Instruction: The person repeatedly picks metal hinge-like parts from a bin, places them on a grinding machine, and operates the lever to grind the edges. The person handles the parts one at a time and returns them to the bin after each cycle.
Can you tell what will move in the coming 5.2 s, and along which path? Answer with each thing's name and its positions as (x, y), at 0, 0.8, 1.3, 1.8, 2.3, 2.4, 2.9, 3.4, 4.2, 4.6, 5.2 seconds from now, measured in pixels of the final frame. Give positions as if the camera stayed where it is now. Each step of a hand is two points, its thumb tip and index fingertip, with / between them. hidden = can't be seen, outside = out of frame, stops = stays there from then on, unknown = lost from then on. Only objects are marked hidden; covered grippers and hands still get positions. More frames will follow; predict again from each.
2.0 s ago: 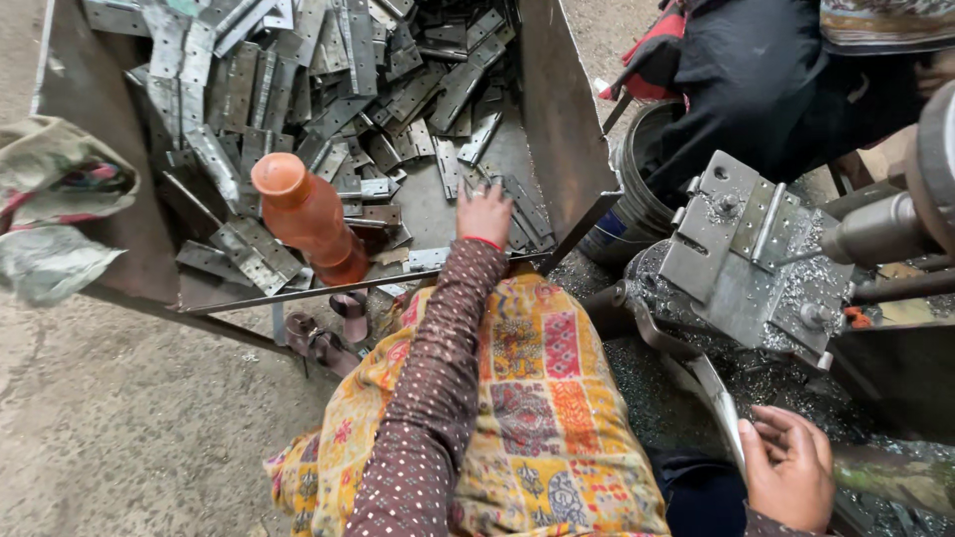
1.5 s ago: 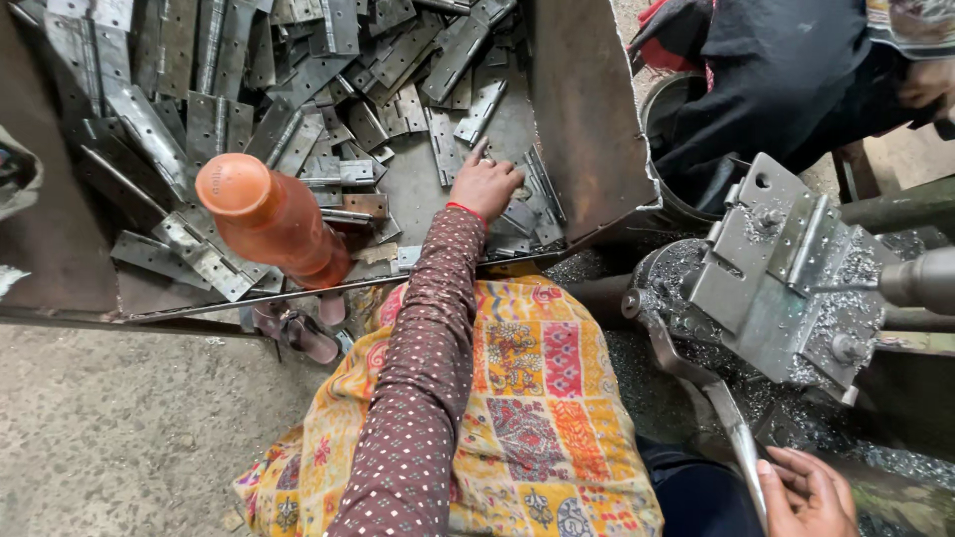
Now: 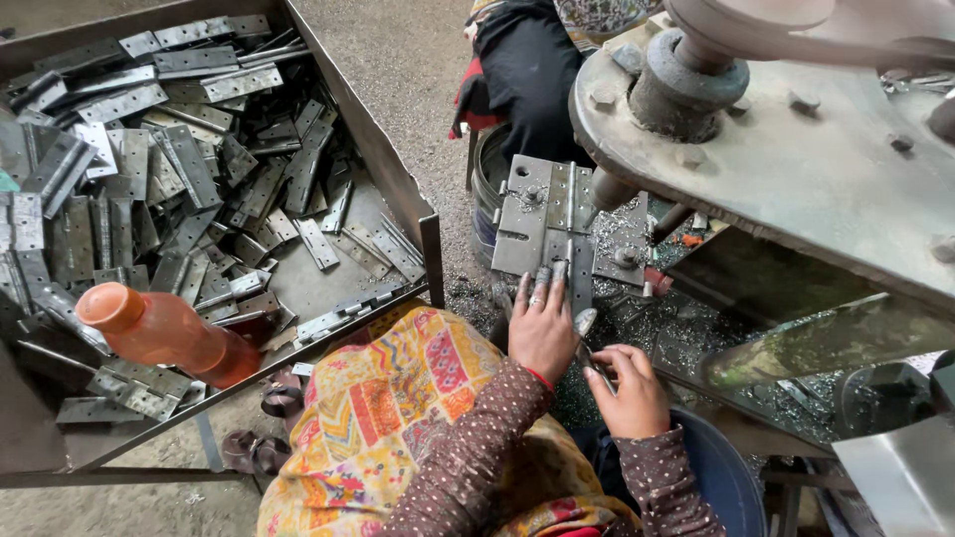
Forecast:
metal machine lever: (588, 362) (584, 388) (575, 379) (575, 390) (576, 385) (576, 400) (579, 369) (587, 360) (600, 373) (593, 368) (575, 388)
steel hinge: (569, 272) (569, 266) (561, 242) (568, 244) (572, 229) (574, 230) (572, 206) (572, 215) (553, 261) (557, 269) (569, 253)
left hand: (569, 316)/(560, 283) (563, 298)/(559, 261) (563, 272)/(552, 250) (556, 274)/(553, 258) (574, 264)/(566, 248) (567, 267)/(562, 252) (563, 244)/(558, 245) (566, 261)/(563, 253) (588, 275)/(594, 252) (559, 294)/(550, 270) (562, 290)/(558, 266)
right hand: (587, 370)/(595, 357) (575, 416)/(604, 391) (568, 416)/(600, 392) (566, 426)/(591, 401) (568, 415)/(601, 394) (568, 426)/(595, 400) (568, 407)/(601, 387) (588, 379)/(609, 357) (613, 364)/(642, 345) (606, 368)/(628, 349) (565, 420)/(590, 399)

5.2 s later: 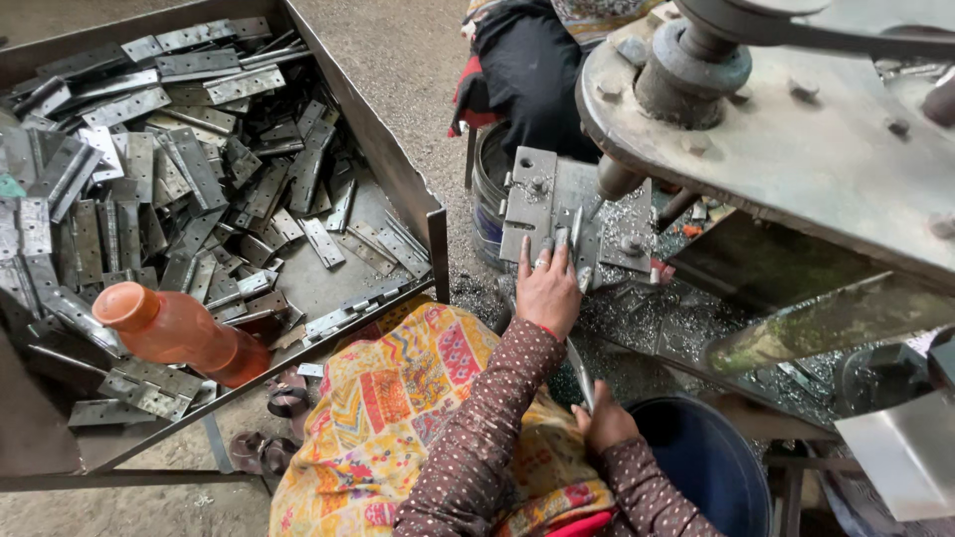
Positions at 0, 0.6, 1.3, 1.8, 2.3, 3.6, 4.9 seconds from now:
metal machine lever: (582, 377) (585, 385) (584, 370) (586, 381) (584, 342) (592, 339) (581, 395)
steel hinge: (575, 243) (577, 231) (578, 200) (580, 192) stops
steel hinge: (404, 246) (404, 246) (404, 246) (404, 246) (404, 246) (374, 259) (574, 259)
left hand: (568, 280)/(564, 256) (567, 269)/(562, 247) (569, 254)/(565, 237) (572, 238)/(569, 229) (478, 266)/(465, 249) (355, 275)/(334, 259) (564, 277)/(563, 259)
right hand: (573, 410)/(598, 388) (574, 413)/(598, 396) (574, 402)/(602, 378) (580, 406)/(604, 390) (601, 360)/(614, 342) (608, 357)/(615, 346) (577, 414)/(598, 393)

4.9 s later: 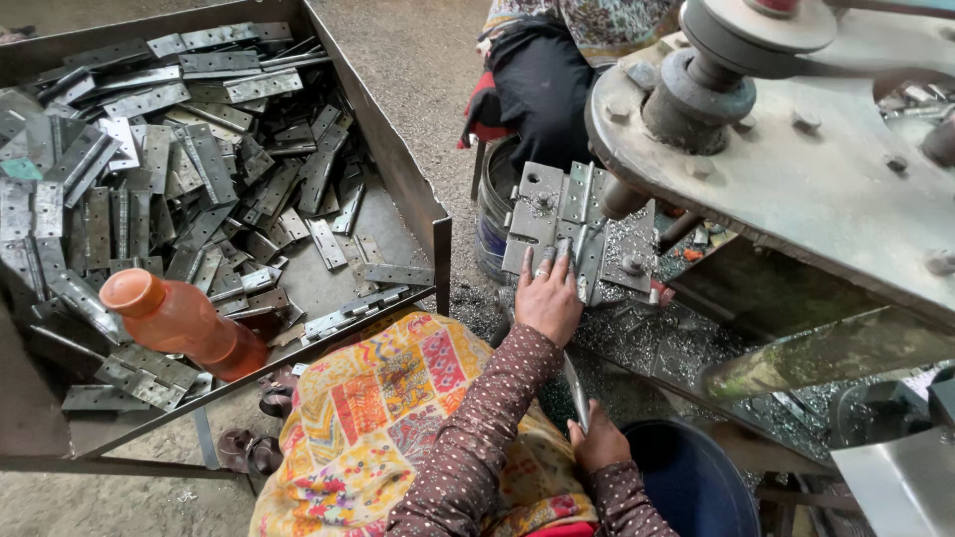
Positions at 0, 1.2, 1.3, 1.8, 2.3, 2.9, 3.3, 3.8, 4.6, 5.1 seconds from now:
metal machine lever: (577, 398) (575, 390) (574, 389) (575, 390) (589, 349) (601, 366) (600, 360) (586, 354) (575, 381) (586, 356)
steel hinge: (579, 263) (577, 220) (578, 221) (577, 202) (575, 222) (594, 251) (541, 251) (573, 253) (568, 234) (573, 216)
left hand: (568, 280)/(568, 262) (568, 258)/(565, 240) (568, 266)/(565, 253) (567, 240)/(566, 231) (568, 283)/(561, 276) (600, 273)/(600, 263) (566, 272)/(543, 239) (568, 278)/(563, 249) (563, 264)/(558, 237) (566, 258)/(562, 238)
right hand: (573, 418)/(595, 397) (567, 420)/(594, 396) (562, 421)/(588, 397) (565, 413)/(594, 397) (595, 361)/(619, 337) (624, 354)/(648, 333) (619, 358)/(634, 340) (594, 371)/(611, 349) (570, 405)/(592, 390) (581, 391)/(607, 377)

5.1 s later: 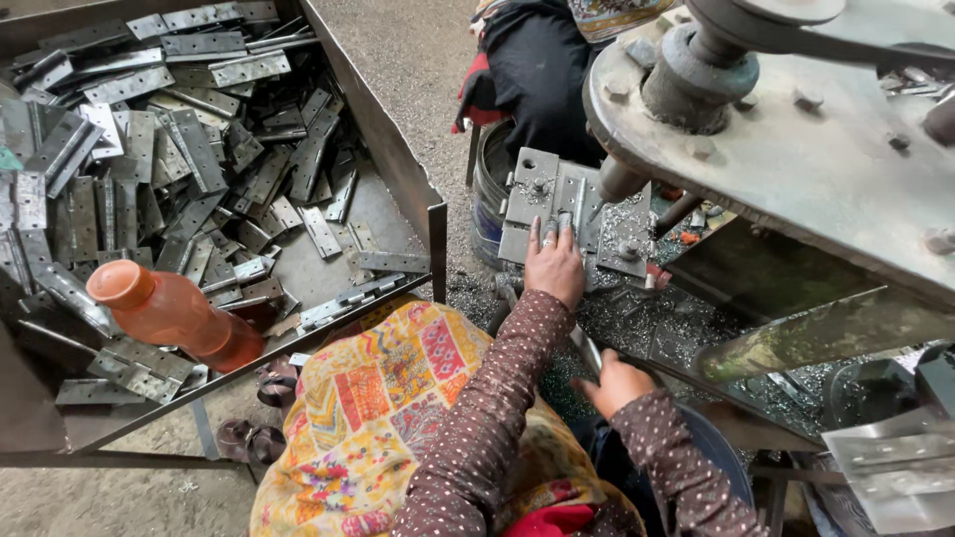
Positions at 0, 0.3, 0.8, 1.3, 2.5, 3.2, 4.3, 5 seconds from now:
metal machine lever: (589, 352) (577, 380) (577, 379) (589, 341) (601, 339) (608, 341) (596, 347) (604, 364)
steel hinge: (577, 213) (581, 214) (581, 194) (590, 188) stops
steel hinge: (392, 261) (392, 261) (392, 261) (392, 261) (415, 260) (420, 256) (460, 239) (582, 249)
left hand: (571, 254)/(567, 234) (569, 258)/(564, 241) (574, 235)/(570, 223) (434, 245)/(434, 228) (394, 262)/(394, 240) (417, 254)/(414, 257) (433, 245)/(422, 224) (580, 266)/(574, 234)
right hand: (584, 386)/(610, 373) (565, 409)/(591, 390) (570, 406)/(596, 391) (603, 364)/(618, 340) (612, 354)/(621, 336) (619, 356)/(628, 339) (592, 364)/(605, 344) (593, 372)/(606, 352)

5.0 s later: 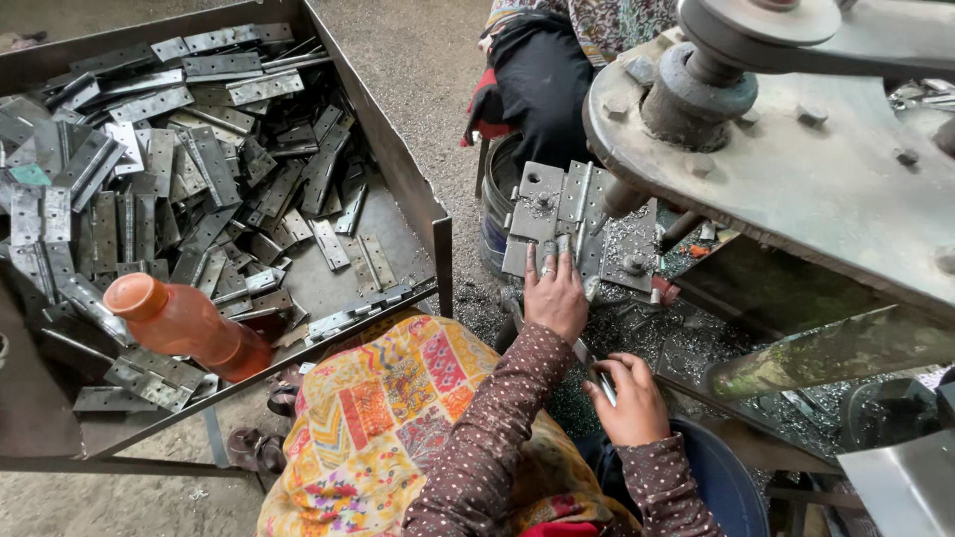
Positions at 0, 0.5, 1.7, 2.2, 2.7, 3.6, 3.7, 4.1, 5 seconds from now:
metal machine lever: (600, 377) (603, 383) (576, 407) (583, 387) (589, 364) (603, 385) (603, 385) (604, 385) (576, 403)
steel hinge: (577, 261) (575, 256) (574, 248) (584, 224) (582, 211) (587, 301) (597, 305) (553, 247) (576, 268)
left hand: (575, 278)/(569, 246) (574, 275)/(561, 248) (565, 280)/(559, 255) (578, 263)/(574, 247) (573, 248)/(570, 239) (573, 328)/(574, 306) (589, 313)/(589, 302) (574, 286)/(575, 265) (568, 303)/(561, 278)
right hand: (589, 385)/(602, 365) (590, 389)/(601, 366) (566, 432)/(590, 410) (572, 420)/(600, 399) (580, 405)/(612, 390) (621, 363)/(649, 344) (623, 365)/(655, 343) (621, 363)/(655, 341) (567, 424)/(592, 395)

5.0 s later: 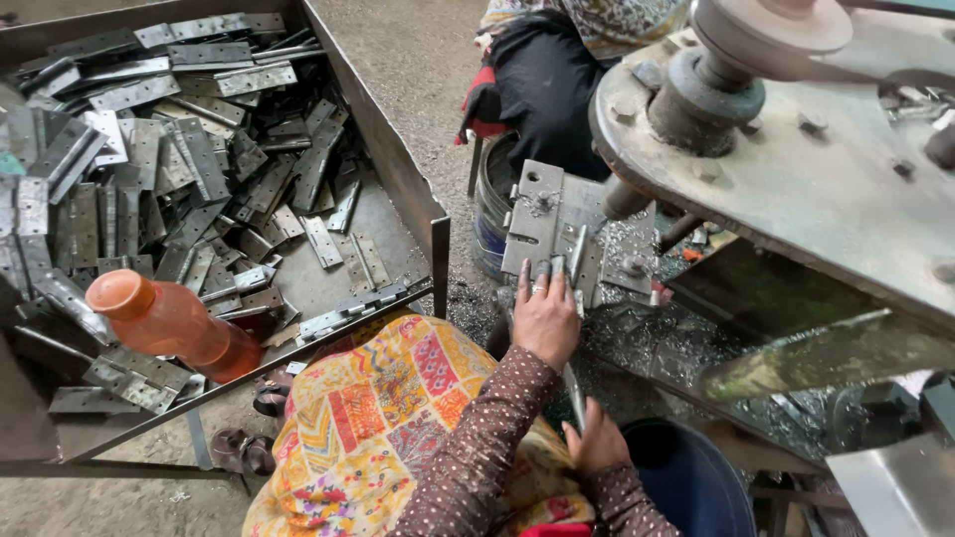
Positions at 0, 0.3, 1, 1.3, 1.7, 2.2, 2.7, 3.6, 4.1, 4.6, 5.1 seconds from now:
metal machine lever: (576, 398) (589, 369) (593, 362) (579, 391) (589, 365) (585, 376) (590, 345) (605, 344) (605, 344) (601, 340) (567, 327)
steel hinge: (577, 263) (578, 248) (583, 226) (587, 222) (585, 206) (584, 194) stops
steel hinge: (363, 263) (363, 263) (363, 263) (363, 263) (363, 263) (363, 263) (363, 248) (378, 252) (386, 259) (380, 250) (332, 257)
left hand: (570, 298)/(563, 273) (571, 286)/(563, 270) (575, 274)/(569, 259) (577, 265)/(572, 245) (575, 247)/(571, 239) (547, 278)/(544, 258) (374, 252)/(372, 239) (367, 228)/(365, 217) (362, 230)/(364, 217) (363, 221)/(343, 197) (323, 247)/(310, 246)
right hand: (566, 419)/(592, 390) (577, 404)/(611, 380) (583, 399)/(614, 379) (569, 422)/(595, 402) (577, 403)/(611, 388) (580, 411)/(609, 389) (608, 355)/(618, 335) (624, 355)/(632, 340) (624, 354)/(632, 339) (618, 350)/(624, 337) (582, 345)/(590, 331)

